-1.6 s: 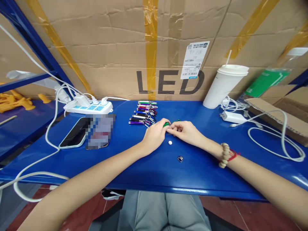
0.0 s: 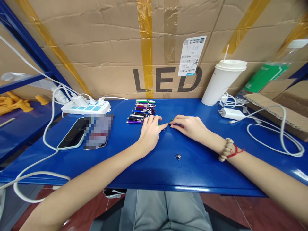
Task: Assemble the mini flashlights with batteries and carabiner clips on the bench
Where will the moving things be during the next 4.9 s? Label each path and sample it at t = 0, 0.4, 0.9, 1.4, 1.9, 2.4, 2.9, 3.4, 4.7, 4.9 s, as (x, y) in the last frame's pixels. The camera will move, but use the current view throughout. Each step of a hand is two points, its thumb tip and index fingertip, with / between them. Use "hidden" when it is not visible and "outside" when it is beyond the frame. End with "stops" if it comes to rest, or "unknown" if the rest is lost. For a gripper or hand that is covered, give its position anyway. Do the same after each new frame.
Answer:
green mini flashlight body: (160, 121) (160, 121) (161, 124) (161, 125) (163, 127) (158, 122) (159, 123) (157, 123) (158, 124) (160, 122)
silver button battery: hidden (163, 131) (163, 131) (163, 131) (163, 131) (163, 131) (162, 132) (165, 122) hidden hidden
left hand: (157, 126)/(169, 125) (162, 122)/(166, 117) (166, 123)/(167, 122) (166, 124)/(168, 121) (167, 127)/(170, 124) (159, 120)/(166, 120) (162, 122)/(168, 121) (162, 122)/(165, 119) (164, 123)/(167, 121) (165, 122)/(168, 118)
right hand: (172, 125)/(170, 125) (169, 129)/(165, 126) (169, 129)/(169, 128) (172, 122)/(171, 122) (169, 129)/(168, 127) (166, 133)/(163, 130) (163, 134)/(161, 134) (166, 124)/(166, 123) (169, 128)/(168, 127) (169, 127)/(171, 127)

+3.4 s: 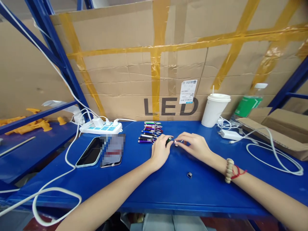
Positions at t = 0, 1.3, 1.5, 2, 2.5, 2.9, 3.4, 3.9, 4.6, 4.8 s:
small metal flashlight end cap: (190, 175) (190, 175) (190, 175) (190, 175) (190, 175) (190, 175) hidden hidden hidden (179, 148)
left hand: (172, 141)/(174, 138) (174, 142)/(177, 140) (175, 141)/(177, 137) (176, 141)/(177, 139) (177, 144)/(178, 144) (175, 141)/(176, 142) stops
right hand: (176, 142)/(175, 142) (178, 146)/(177, 145) (179, 146)/(180, 146) (179, 140)/(177, 140) (178, 141)/(176, 141) (178, 143)/(179, 143) (182, 172)/(183, 172) (178, 156)/(183, 155) (179, 149)/(180, 153) (180, 146)/(180, 150)

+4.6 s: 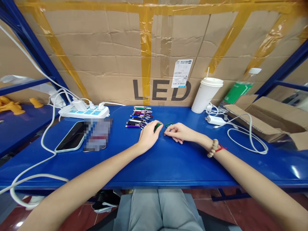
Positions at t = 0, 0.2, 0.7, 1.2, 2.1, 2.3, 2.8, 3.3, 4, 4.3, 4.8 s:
green mini flashlight body: (157, 126) (158, 126) (159, 127) (160, 127) (160, 128) (161, 128) (162, 128) (163, 127) (163, 126) (162, 127) (163, 131)
small metal flashlight end cap: hidden (166, 132) (165, 128) (167, 125) (167, 124) (167, 125) (167, 125) (167, 125) (167, 126) (165, 126) (167, 131)
left hand: (161, 125)/(163, 127) (162, 126)/(163, 127) (163, 126)/(165, 126) (163, 127)/(166, 127) (164, 128)/(166, 128) (165, 128)/(167, 128) (165, 129)/(167, 129) (164, 127)/(166, 132) (163, 128)/(168, 126) (163, 127)/(167, 127) (165, 132)/(165, 133)
right hand: (165, 134)/(166, 137) (166, 131)/(166, 135) (165, 129)/(163, 132) (166, 126)/(165, 122) (166, 125)/(167, 122) (166, 125)/(167, 123) (167, 124)/(166, 121) (167, 124)/(165, 120) (166, 126)/(166, 125) (166, 128)/(166, 128) (167, 131)/(168, 135)

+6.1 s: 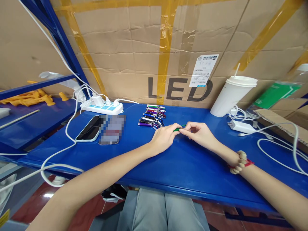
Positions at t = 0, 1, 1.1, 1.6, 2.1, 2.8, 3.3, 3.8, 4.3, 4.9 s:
left hand: (178, 131)/(181, 129) (178, 131)/(180, 131) (179, 131)/(181, 132) (180, 135)/(182, 138) (179, 135)/(181, 135) (180, 132)/(182, 131) (180, 132)/(182, 130) (179, 131)/(181, 128) (177, 130)/(181, 129) (180, 132)/(182, 135)
right hand: (179, 132)/(185, 135) (181, 132)/(179, 130) (182, 132)/(180, 131) (183, 135)/(183, 135) (180, 135)/(187, 138) (179, 130)/(186, 132) (180, 128)/(182, 126) (179, 128)/(181, 127) (182, 131)/(180, 128) (182, 133)/(182, 131)

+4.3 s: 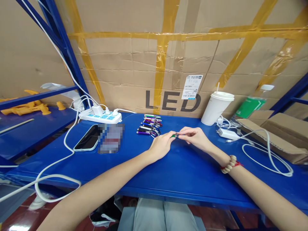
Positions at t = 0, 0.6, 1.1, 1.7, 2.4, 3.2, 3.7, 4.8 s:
green mini flashlight body: (173, 135) (174, 138) (176, 143) (175, 141) (174, 137) (171, 135) (173, 139) (175, 139)
small metal flashlight end cap: (177, 135) (178, 136) (180, 143) (179, 140) (177, 137) (175, 134) (179, 138) (178, 139)
left hand: (174, 137)/(177, 136) (177, 139)/(179, 142) (177, 145)/(179, 145) (176, 142)/(177, 142) (176, 139)/(177, 138) (174, 136)/(176, 137) (178, 140)/(180, 140) (175, 140)/(178, 140)
right hand: (178, 138)/(177, 136) (178, 140)/(178, 138) (178, 146)/(184, 147) (177, 143)/(185, 145) (177, 139)/(181, 140) (178, 136)/(175, 134) (180, 140)/(180, 140) (177, 142)/(183, 143)

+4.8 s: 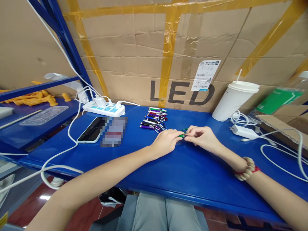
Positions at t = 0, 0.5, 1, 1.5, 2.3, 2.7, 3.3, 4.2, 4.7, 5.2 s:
left hand: (181, 137)/(184, 137) (182, 137)/(189, 131) (181, 136)/(185, 134) (181, 135)/(184, 133) (182, 140)/(182, 141) (181, 140)/(182, 141) (181, 137)/(181, 138) (182, 136)/(182, 141) (182, 136)/(185, 138) (182, 141)/(184, 144)
right hand: (184, 139)/(190, 141) (184, 136)/(190, 138) (181, 136)/(188, 138) (182, 134)/(186, 132) (186, 139)/(187, 142) (184, 141)/(190, 142) (183, 138)/(186, 138) (185, 138)/(186, 137) (188, 137)/(187, 138) (187, 140)/(189, 144)

